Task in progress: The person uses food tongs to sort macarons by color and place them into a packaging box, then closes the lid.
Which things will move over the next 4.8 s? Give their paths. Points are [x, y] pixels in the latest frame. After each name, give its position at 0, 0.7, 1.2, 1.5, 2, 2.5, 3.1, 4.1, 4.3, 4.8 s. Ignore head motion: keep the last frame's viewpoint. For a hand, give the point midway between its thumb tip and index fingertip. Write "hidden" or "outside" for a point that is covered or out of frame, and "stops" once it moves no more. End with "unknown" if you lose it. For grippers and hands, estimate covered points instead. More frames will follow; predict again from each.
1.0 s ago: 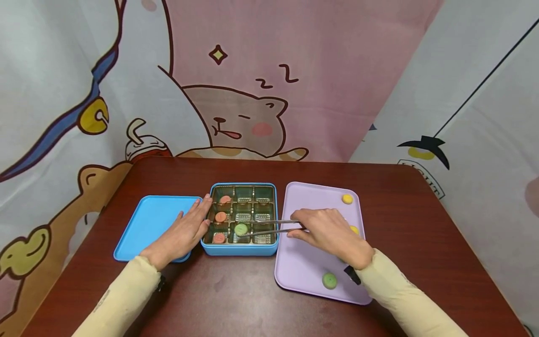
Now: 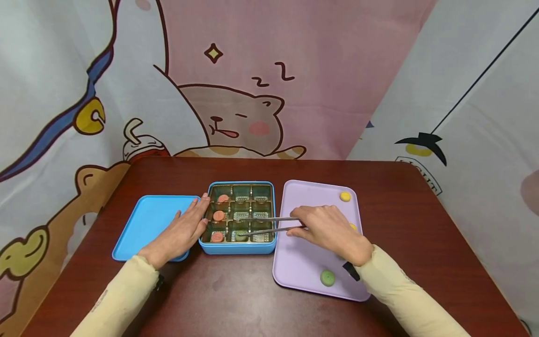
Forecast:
metal food tongs: [275, 225] [309, 215] [352, 214] [372, 227] [392, 249] [392, 262] [381, 258] [344, 233] stops
green macaron: [343, 253] [343, 253] [343, 253] [343, 253] [343, 253] [343, 253] [342, 251] [312, 230] stops
right hand: [297, 230] [334, 225] [377, 231] [396, 243] [416, 266] [419, 274] [407, 266] [367, 242] stops

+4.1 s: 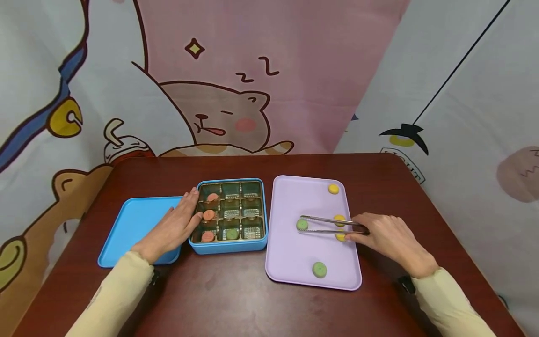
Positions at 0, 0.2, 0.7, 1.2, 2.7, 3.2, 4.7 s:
metal food tongs: [334, 226] [336, 226] [335, 227] [330, 221] [272, 203] [261, 204] [308, 211]
green macaron: [302, 225] [303, 225] [302, 224] [298, 218] [239, 204] [229, 207] [232, 215]
right hand: [356, 233] [359, 234] [358, 236] [354, 231] [296, 208] [283, 210] [335, 220]

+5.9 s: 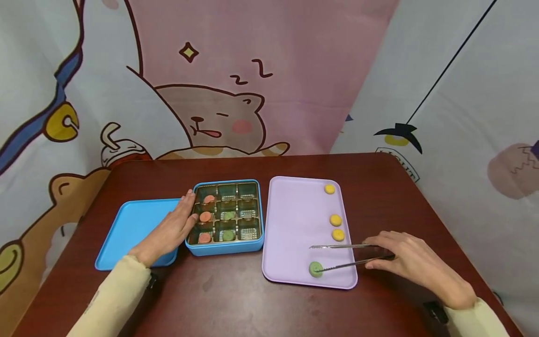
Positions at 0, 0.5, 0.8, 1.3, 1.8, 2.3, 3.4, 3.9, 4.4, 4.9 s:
metal food tongs: [354, 255] [352, 258] [345, 246] [347, 246] [344, 247] [343, 243] [294, 200] [276, 194] [262, 192] [256, 191]
green macaron: [316, 269] [316, 269] [310, 251] [308, 245] [308, 245] [307, 243] [260, 198] [244, 193] [230, 191] [228, 191]
right hand: [372, 258] [370, 259] [366, 249] [368, 251] [366, 250] [365, 247] [316, 207] [298, 200] [282, 199] [275, 197]

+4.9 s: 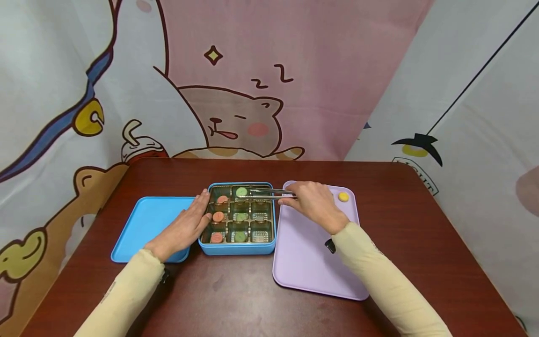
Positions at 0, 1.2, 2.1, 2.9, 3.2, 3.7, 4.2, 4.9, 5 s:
metal food tongs: [269, 194] [273, 190] [337, 192] [367, 202] [368, 205] [371, 205] [367, 210] stops
right hand: [289, 201] [292, 196] [359, 205] [390, 213] [392, 217] [394, 218] [389, 221] stops

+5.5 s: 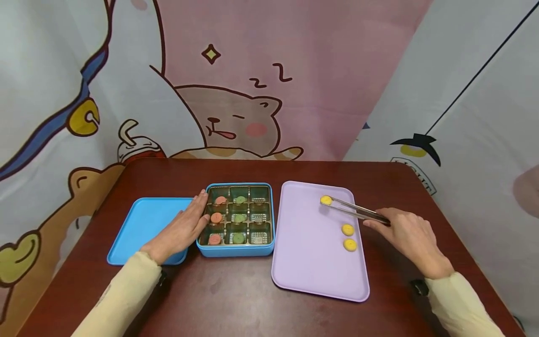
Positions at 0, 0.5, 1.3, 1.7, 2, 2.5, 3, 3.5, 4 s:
metal food tongs: [356, 212] [337, 216] [309, 224] [301, 229] [294, 232] [292, 233] [292, 232] [303, 226] [358, 223]
yellow macaron: [326, 199] [303, 205] [276, 216] [265, 224] [262, 229] [261, 232] [259, 233] [256, 239] [256, 239]
right hand: [378, 221] [359, 226] [333, 232] [323, 236] [318, 237] [316, 238] [316, 237] [328, 234] [381, 235]

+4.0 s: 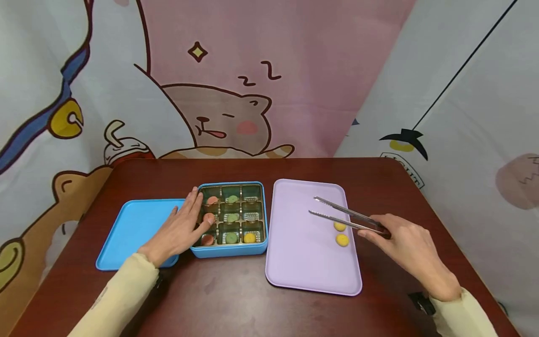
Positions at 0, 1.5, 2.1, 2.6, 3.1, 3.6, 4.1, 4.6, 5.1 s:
metal food tongs: [349, 219] [377, 232] [373, 230] [350, 223] [348, 222] [345, 220] [333, 215] [312, 209] [290, 209]
yellow macaron: [339, 226] [339, 226] [336, 222] [316, 218] [314, 218] [314, 215] [300, 210] [279, 206] [257, 209]
right hand: [372, 230] [399, 243] [394, 239] [370, 231] [368, 230] [367, 228] [355, 224] [334, 217] [311, 212]

